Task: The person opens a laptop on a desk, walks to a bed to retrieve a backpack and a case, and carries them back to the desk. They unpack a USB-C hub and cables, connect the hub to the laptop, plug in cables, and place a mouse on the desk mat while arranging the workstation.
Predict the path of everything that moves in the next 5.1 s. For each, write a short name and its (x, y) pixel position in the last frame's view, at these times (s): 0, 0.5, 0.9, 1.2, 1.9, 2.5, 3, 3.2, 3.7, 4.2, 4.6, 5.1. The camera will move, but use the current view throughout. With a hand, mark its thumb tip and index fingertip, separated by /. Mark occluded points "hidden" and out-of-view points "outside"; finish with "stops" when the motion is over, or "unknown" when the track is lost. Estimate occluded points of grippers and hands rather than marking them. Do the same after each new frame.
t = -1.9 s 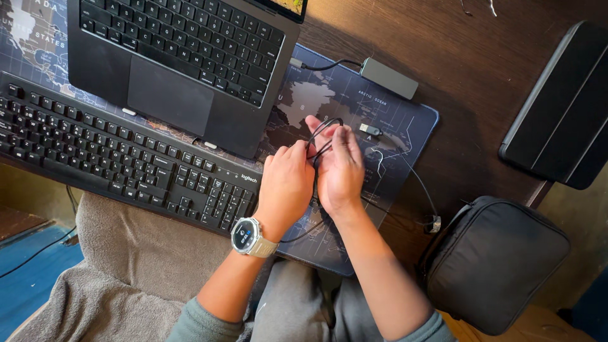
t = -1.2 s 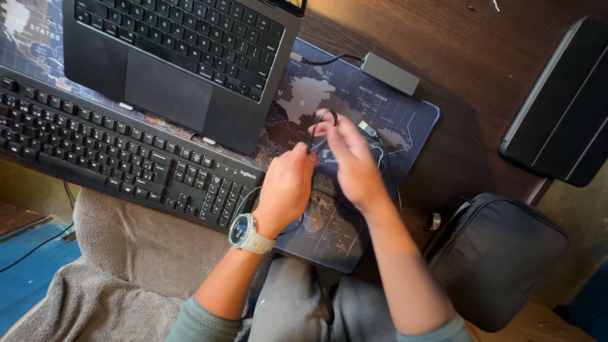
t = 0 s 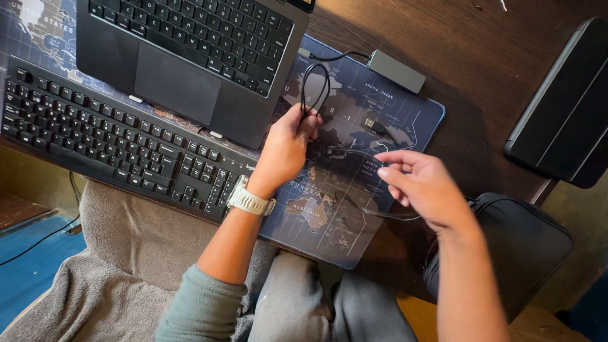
black USB cable: (310, 109) (332, 98) (326, 104) (336, 108) (343, 130) (340, 120) (319, 103) (310, 100) (328, 112) (327, 132) (322, 145) (338, 143)
left hand: (315, 117)/(318, 123) (331, 107)/(328, 112) (332, 114)/(320, 120) (352, 131)/(328, 119) (342, 139)/(341, 136) (337, 135)/(326, 139) (323, 111)/(319, 127) (314, 106)/(314, 122) (323, 126)/(312, 136) (325, 143)/(324, 153) (309, 135)/(327, 156) (350, 181)/(339, 100)
right hand: (383, 173)/(377, 160) (368, 128)/(362, 118) (380, 101)/(377, 102) (370, 92)/(365, 93) (374, 83)/(359, 97) (369, 92)/(359, 89) (304, 191)/(314, 174) (312, 184)/(312, 183) (374, 139)/(375, 140) (338, 116)/(344, 114) (342, 127)/(352, 126) (355, 129)/(359, 131)

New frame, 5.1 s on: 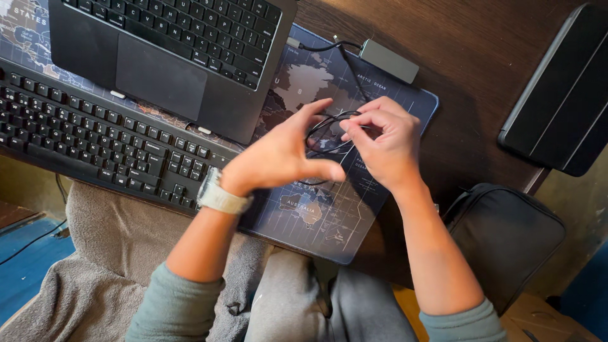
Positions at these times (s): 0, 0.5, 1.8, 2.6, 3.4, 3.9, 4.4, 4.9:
black USB cable: (328, 138) (339, 140) (330, 119) (301, 104) (303, 105) (305, 110) (314, 120) (306, 113)
left hand: (341, 176)/(328, 92) (331, 152)/(323, 141) (335, 126)/(323, 144) (299, 106)/(316, 114) (301, 111)/(314, 116) (301, 111)/(316, 127) (305, 124)/(318, 117) (318, 121)/(307, 135)
right hand: (345, 123)/(349, 124) (364, 149)/(362, 138) (368, 123)/(406, 56) (311, 129)/(312, 147) (305, 130)/(297, 122) (306, 136)/(307, 117) (314, 132)/(303, 140) (304, 148)/(298, 134)

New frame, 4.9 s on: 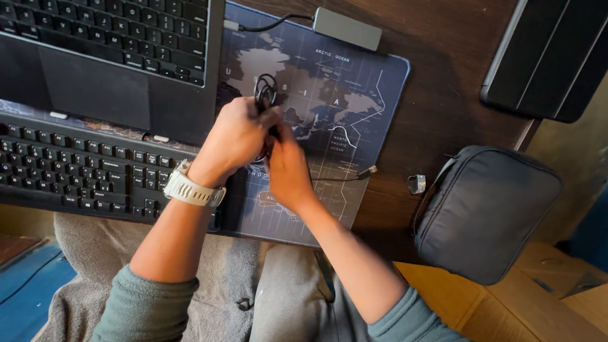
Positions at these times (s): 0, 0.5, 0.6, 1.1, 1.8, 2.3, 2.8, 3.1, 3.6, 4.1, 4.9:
black USB cable: (266, 103) (266, 99) (259, 88) (274, 113) (266, 128) (271, 124) (267, 127) (267, 132) (264, 137) (264, 132) (255, 126)
white twist tie: (344, 134) (344, 134) (344, 134) (337, 102) (262, 138) (265, 138) (265, 152) (266, 155) (269, 147) (272, 143) (270, 137)
left hand: (279, 110)/(270, 127) (282, 105)/(256, 79) (312, 116)/(315, 98) (346, 139)/(345, 133) (260, 135)/(263, 137) (264, 133)/(268, 134) (267, 139)/(264, 118) (268, 145)/(275, 123) (270, 150)/(271, 142) (269, 139)/(267, 133) (264, 162)/(265, 144)
right hand: (273, 140)/(265, 126) (280, 132)/(268, 133) (286, 140)/(271, 132) (277, 132)/(271, 139) (275, 139)/(264, 143) (274, 134)/(273, 135) (271, 136)/(270, 124) (272, 143)/(266, 136) (273, 145)/(274, 140) (278, 136)/(281, 134) (273, 135)/(277, 138)

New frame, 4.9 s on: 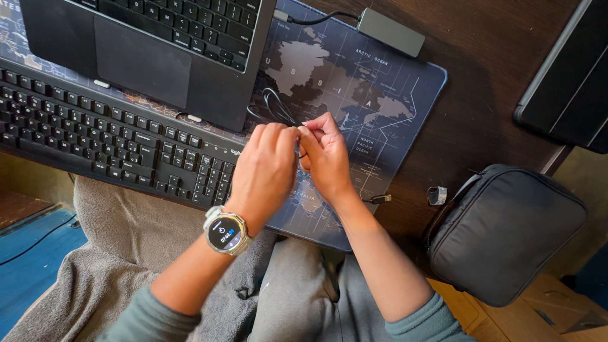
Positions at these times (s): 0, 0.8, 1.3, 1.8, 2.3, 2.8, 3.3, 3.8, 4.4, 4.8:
black USB cable: (285, 116) (299, 127) (285, 119) (289, 117) (296, 121) (287, 118) (281, 117) (299, 130) (309, 123) (309, 126)
white twist tie: (299, 128) (294, 121) (293, 131) (295, 134) (303, 136) (293, 136) (293, 137) (299, 140) (299, 138) (301, 144)
left hand: (293, 152)/(296, 134) (291, 122)/(291, 111) (290, 129)/(284, 131) (290, 133)/(284, 135) (296, 137)/(291, 137) (286, 135)/(290, 139) (292, 136)/(293, 145) (285, 148)/(288, 142) (294, 128)/(293, 148) (295, 143)/(298, 156)
right hand: (302, 127)/(305, 130) (295, 132)/(299, 132) (295, 138)/(296, 134) (298, 139)/(300, 129) (298, 141)/(298, 142) (298, 136)/(295, 120) (299, 139)/(292, 117) (311, 135)/(297, 137) (311, 135)/(306, 133) (308, 141)/(306, 136)

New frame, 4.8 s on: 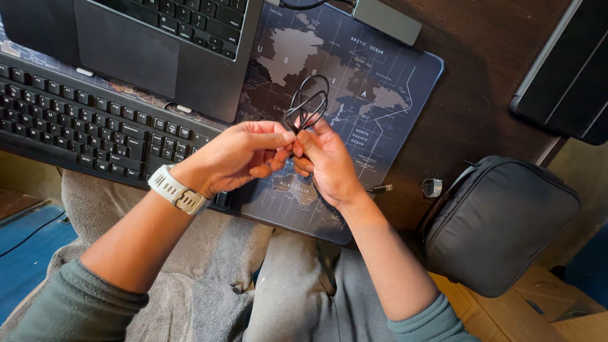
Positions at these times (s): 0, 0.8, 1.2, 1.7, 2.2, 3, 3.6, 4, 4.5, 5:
black USB cable: (302, 118) (295, 120) (297, 120) (287, 149) (273, 147) (298, 84) (278, 48) (283, 43) (267, 51) (279, 49)
white twist tie: (294, 137) (287, 142) (291, 140) (285, 149) (278, 158) (300, 85) (286, 52) (276, 30) (275, 32) (273, 35)
left hand: (288, 135)/(291, 148) (274, 130)/(280, 151) (282, 141)/(281, 145) (279, 136)/(317, 118) (282, 161)/(252, 159) (302, 66)/(280, 36) (220, 114)/(207, 102) (206, 106)/(192, 95) (213, 85)/(197, 68) (237, 98)/(226, 82)
right hand: (302, 134)/(299, 128) (297, 134)/(293, 131) (298, 133)/(291, 128) (288, 143)/(288, 154) (286, 146)/(283, 142) (303, 108)/(308, 79) (290, 50)/(287, 47) (280, 38)/(283, 25) (260, 44)/(256, 30) (284, 61)/(284, 31)

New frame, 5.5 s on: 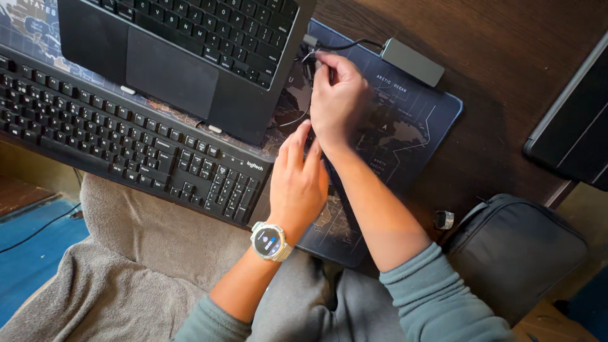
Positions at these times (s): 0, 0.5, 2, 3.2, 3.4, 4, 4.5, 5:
black USB cable: (308, 66) (303, 75) (297, 78) (302, 82) (303, 82) (303, 82) (303, 82) (303, 76)
gray USB-C hub: (412, 62) (412, 62) (412, 62) (407, 63) (406, 64) (408, 70) (403, 75) (410, 69)
left hand: (319, 162)/(318, 134) (314, 164)/(311, 136) (306, 116)/(309, 76) (380, 94)/(372, 85) (382, 91)/(374, 91) (383, 93)/(377, 94) (382, 91)/(375, 92) (385, 105)/(384, 82)
right hand: (323, 60)/(320, 51) (304, 89)/(315, 56) (315, 171)/(319, 162) (417, 82)/(417, 64) (414, 85)/(415, 66) (405, 92)/(417, 59) (401, 98)/(406, 66) (412, 91)/(423, 60)

